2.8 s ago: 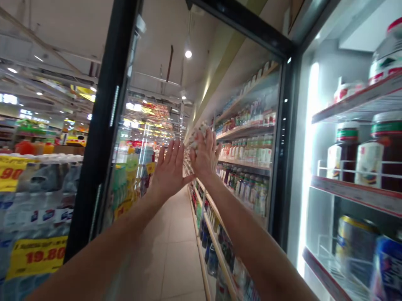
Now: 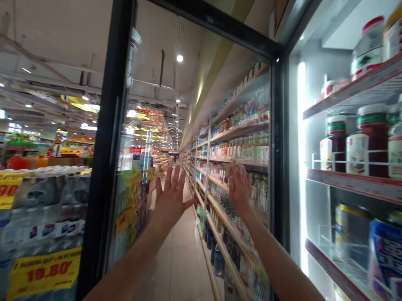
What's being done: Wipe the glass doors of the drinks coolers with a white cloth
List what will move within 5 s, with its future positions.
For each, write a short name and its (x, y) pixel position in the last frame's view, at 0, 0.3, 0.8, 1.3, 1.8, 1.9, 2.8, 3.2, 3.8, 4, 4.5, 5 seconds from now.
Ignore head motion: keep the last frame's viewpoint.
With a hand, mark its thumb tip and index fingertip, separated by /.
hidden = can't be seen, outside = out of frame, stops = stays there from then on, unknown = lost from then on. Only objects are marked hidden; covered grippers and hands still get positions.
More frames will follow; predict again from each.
white cloth: (235, 171) (208, 174) (228, 170) (233, 186) (243, 192) (209, 199) (224, 193) (214, 199) (243, 186) (210, 195) (244, 196) (227, 205)
left hand: (195, 196)/(185, 170) (194, 194)/(184, 170) (191, 205)/(185, 176) (185, 225)/(183, 192) (183, 228)/(182, 194) (183, 228)/(182, 194) (182, 226)/(182, 193) (182, 226)/(182, 193) (182, 225)/(182, 192) (185, 231)/(185, 199) (187, 242)/(187, 207) (187, 241)/(187, 207)
right hand: (231, 181)/(230, 168) (219, 184)/(214, 172) (229, 184)/(226, 172) (222, 199)/(224, 185) (228, 203)/(232, 189) (215, 210)/(213, 196) (224, 203)/(222, 189) (219, 207)/(214, 194) (230, 198)/(232, 184) (215, 204)/(211, 191) (229, 209)/(232, 195) (225, 217)/(225, 202)

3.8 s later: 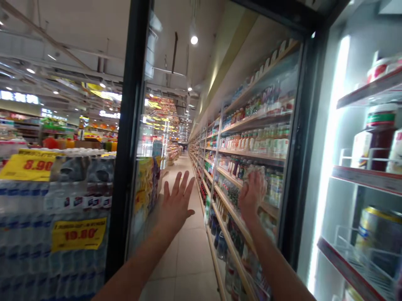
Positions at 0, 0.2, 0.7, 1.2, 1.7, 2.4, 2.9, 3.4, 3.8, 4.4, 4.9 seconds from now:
white cloth: (256, 177) (220, 183) (255, 188) (237, 195) (241, 197) (220, 201) (254, 198) (262, 203) (256, 197) (238, 199) (259, 183)
left hand: (192, 209)/(193, 178) (195, 215)/(196, 185) (196, 224)/(198, 193) (196, 224)/(197, 193) (197, 225)/(198, 193) (197, 223)/(197, 193) (197, 221)/(197, 192) (192, 236)/(193, 209) (192, 235)/(193, 208) stops
right hand: (240, 188)/(244, 175) (226, 193)/(222, 180) (239, 199)/(243, 185) (234, 206)/(235, 192) (236, 208)/(236, 193) (227, 211)/(224, 196) (241, 207)/(244, 193) (249, 212)/(255, 198) (242, 207)/(245, 193) (238, 207)/(236, 193) (243, 196)/(245, 182)

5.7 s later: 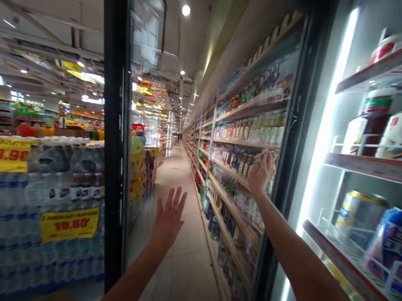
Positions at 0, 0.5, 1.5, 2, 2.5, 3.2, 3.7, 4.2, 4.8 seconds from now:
white cloth: (266, 161) (235, 151) (198, 201) (176, 212) (142, 202) (156, 184) (206, 154) (202, 128) (175, 100)
left hand: (183, 219)/(186, 194) (183, 219)/(186, 194) (167, 212)/(171, 189) (145, 218)/(157, 195) (114, 209)/(130, 185) (145, 185)/(148, 161) (153, 182)/(151, 152) (153, 176)/(152, 149) (181, 124)/(183, 104)
right hand: (248, 168)/(252, 155) (229, 166)/(228, 152) (206, 212)/(194, 204) (191, 211)/(176, 206) (153, 216)/(139, 210) (173, 184)/(158, 176) (214, 160)/(208, 148) (203, 142)/(199, 126) (215, 145)/(217, 127)

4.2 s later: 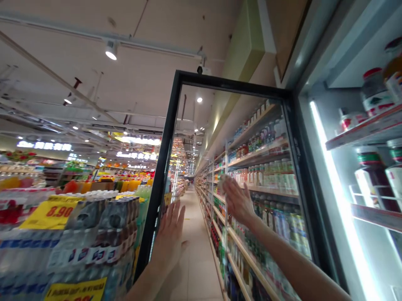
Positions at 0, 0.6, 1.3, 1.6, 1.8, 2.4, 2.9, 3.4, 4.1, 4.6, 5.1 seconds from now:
white cloth: (224, 184) (204, 167) (235, 189) (226, 171) (228, 168) (237, 172) (201, 167) (216, 183) (215, 184) (216, 185) (193, 175)
left hand: (184, 233)/(187, 207) (209, 184)/(210, 169) (225, 192)/(233, 184) (226, 182)/(231, 174) (229, 181)/(234, 175) (232, 177)/(236, 171) (208, 184)/(212, 175) (211, 194)/(217, 185) (214, 196)/(220, 187) (214, 199)/(219, 189) (204, 197)/(207, 185)
right hand: (226, 196)/(222, 183) (237, 199)/(237, 184) (246, 200)/(248, 185) (248, 200)/(249, 185) (250, 200)/(252, 185) (252, 201)/(254, 184) (248, 200)/(249, 184) (246, 199)/(246, 184) stops

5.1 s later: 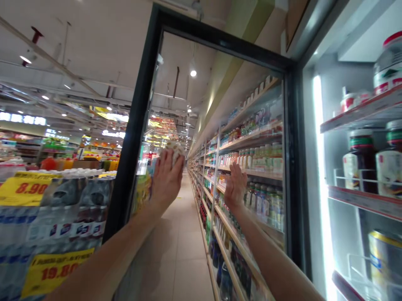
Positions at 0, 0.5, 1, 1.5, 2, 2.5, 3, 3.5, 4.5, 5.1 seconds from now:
white cloth: (173, 152) (209, 181) (178, 145) (200, 179) (173, 157) (215, 179) (208, 170) (245, 161) (266, 163) (235, 169)
left hand: (185, 176)/(189, 164) (196, 184)/(208, 177) (189, 169)/(192, 159) (191, 188)/(199, 176) (179, 183)/(185, 171) (206, 191)/(215, 182) (208, 186)/(212, 169) (199, 200)/(191, 169) (199, 191)/(193, 168) (197, 190)/(192, 169)
right hand: (230, 180)/(231, 164) (231, 180)/(231, 165) (233, 181)/(233, 165) (232, 181)/(233, 165) (232, 181)/(233, 165) (232, 181)/(233, 165) (219, 185)/(219, 170) (236, 170)/(237, 158) (255, 168)/(260, 157) (242, 180)/(241, 167)

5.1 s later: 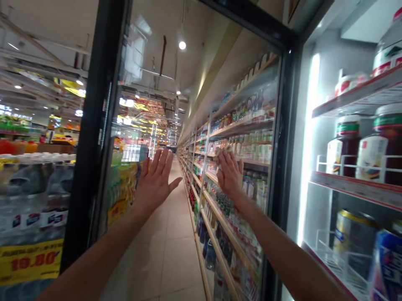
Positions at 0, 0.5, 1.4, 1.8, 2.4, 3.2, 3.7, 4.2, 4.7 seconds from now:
white cloth: (222, 155) (212, 162) (241, 162) (242, 167) (231, 168) (225, 182) (202, 195) (237, 188) (243, 190)
left hand: (180, 177)/(173, 154) (179, 176)/(172, 155) (184, 184)/(180, 164) (186, 188)/(182, 168) (187, 187)/(182, 167) (179, 200)/(175, 181) unknown
right hand: (229, 166)/(228, 152) (219, 175)/(215, 162) (236, 173)/(238, 160) (237, 177)/(239, 165) (225, 181)/(228, 166) (218, 197)/(222, 182) (212, 204)/(210, 190) (226, 203)/(229, 188) (231, 201)/(236, 187)

